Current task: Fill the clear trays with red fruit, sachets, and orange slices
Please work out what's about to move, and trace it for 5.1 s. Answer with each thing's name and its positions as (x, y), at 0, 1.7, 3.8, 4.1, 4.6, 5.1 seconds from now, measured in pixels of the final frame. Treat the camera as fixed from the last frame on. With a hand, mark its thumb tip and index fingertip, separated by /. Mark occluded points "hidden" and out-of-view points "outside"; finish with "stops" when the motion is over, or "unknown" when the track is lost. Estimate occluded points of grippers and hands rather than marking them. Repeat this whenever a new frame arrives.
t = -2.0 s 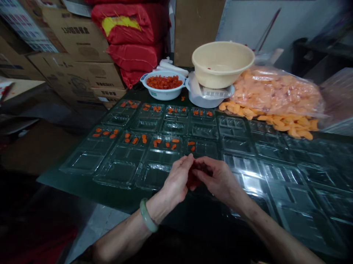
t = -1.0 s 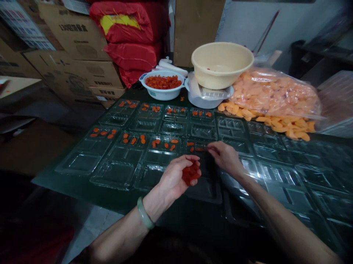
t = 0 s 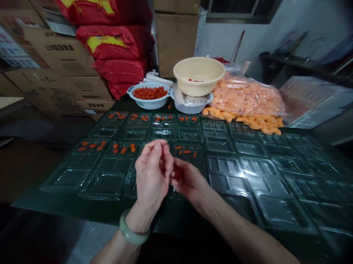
left hand: (162, 146)/(164, 146) (167, 160)/(169, 159) (168, 162)/(168, 160) (166, 162)/(168, 159) (171, 162)/(172, 164) (169, 162)/(169, 168)

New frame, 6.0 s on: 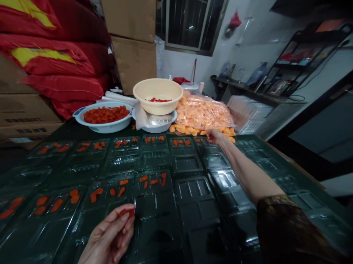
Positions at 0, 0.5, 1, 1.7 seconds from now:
handful of red fruit: (127, 213) (132, 211) (135, 213) (140, 210)
left hand: (133, 211)/(134, 208) (138, 210)/(137, 206) (138, 209)/(140, 214) (145, 205)/(146, 207)
right hand: (204, 128)/(204, 130) (206, 130)/(207, 129) (202, 139)/(201, 137) (210, 139)/(212, 138)

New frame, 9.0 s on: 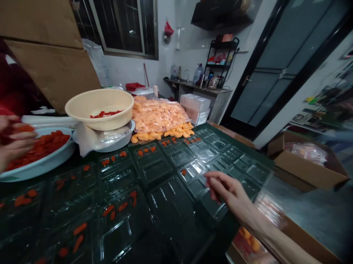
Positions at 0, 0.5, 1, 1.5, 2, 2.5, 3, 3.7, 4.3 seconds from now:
handful of red fruit: hidden (188, 157) (198, 157) (195, 158) (187, 157) (183, 159) (182, 160) (191, 157) (193, 158)
right hand: (209, 179)/(205, 178) (191, 147)/(186, 146) (198, 160)/(202, 167) (200, 163)/(200, 160) (206, 131)/(208, 133) (204, 127)/(204, 128) (206, 127)/(207, 127) (196, 148)/(192, 145) unknown

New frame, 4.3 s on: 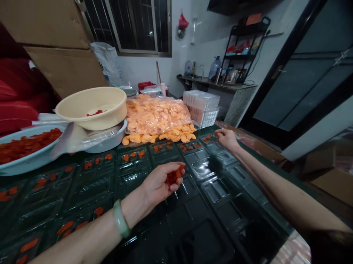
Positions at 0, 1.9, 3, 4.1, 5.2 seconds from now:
handful of red fruit: (174, 176) (213, 207) (219, 230) (223, 228) (209, 248)
left hand: (181, 166)/(184, 166) (222, 188)/(224, 198) (236, 204)/(229, 210) (230, 215)/(235, 219) (218, 226)/(224, 230)

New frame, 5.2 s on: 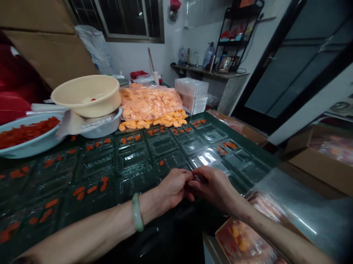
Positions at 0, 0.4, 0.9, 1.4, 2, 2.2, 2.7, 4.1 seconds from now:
handful of red fruit: (188, 190) (168, 197) (168, 201) (147, 207) (96, 190) (67, 195) (103, 199) (122, 187)
left hand: (196, 177)/(199, 179) (177, 178)/(180, 191) (174, 173)/(177, 194) (157, 179)/(158, 203) (104, 175)/(109, 176) (77, 184)/(81, 182) (108, 190)/(106, 194) (125, 177)/(121, 178)
right hand: (190, 182)/(192, 183) (173, 189)/(171, 189) (178, 187)/(176, 191) (159, 192)/(158, 200) (163, 166)/(164, 167) (168, 163)/(168, 162) (128, 179)/(129, 168) (140, 170)/(144, 164)

